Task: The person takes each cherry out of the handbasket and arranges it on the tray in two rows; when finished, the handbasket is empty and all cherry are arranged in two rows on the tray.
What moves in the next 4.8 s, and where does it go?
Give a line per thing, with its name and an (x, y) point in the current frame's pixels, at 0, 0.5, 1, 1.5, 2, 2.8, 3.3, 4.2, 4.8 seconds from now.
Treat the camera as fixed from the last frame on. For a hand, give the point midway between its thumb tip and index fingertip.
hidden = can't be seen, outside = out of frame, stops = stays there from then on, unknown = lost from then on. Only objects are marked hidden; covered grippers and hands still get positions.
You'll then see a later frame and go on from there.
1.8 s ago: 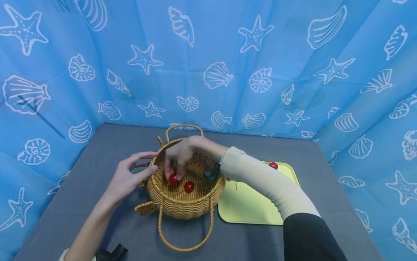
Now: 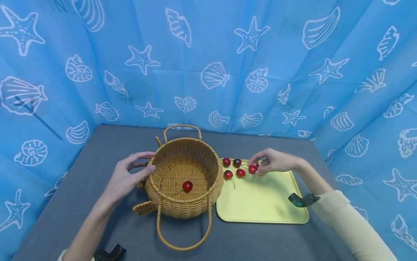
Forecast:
red cherry: (253, 169) (257, 176) (258, 176) (259, 177) (259, 177) (259, 177) (262, 179) (258, 177) (258, 178)
right hand: (257, 171) (261, 179) (262, 178) (264, 172) (246, 171) (246, 174) (259, 175) (262, 179) (257, 163)

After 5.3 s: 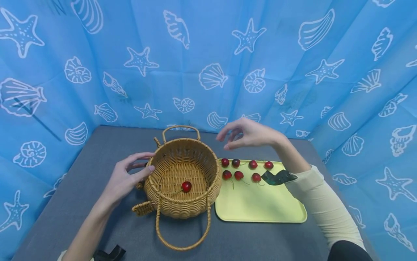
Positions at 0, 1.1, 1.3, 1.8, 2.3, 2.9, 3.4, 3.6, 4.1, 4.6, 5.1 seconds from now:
dark red cherry: (186, 186) (186, 186) (186, 186) (186, 187) (185, 188) (175, 183) (180, 162) (191, 152) (237, 143) (267, 160) (276, 172)
right hand: (225, 146) (180, 179) (183, 184) (187, 187) (189, 188) (180, 186) (184, 167) (196, 157) (240, 149) (269, 165) (278, 175)

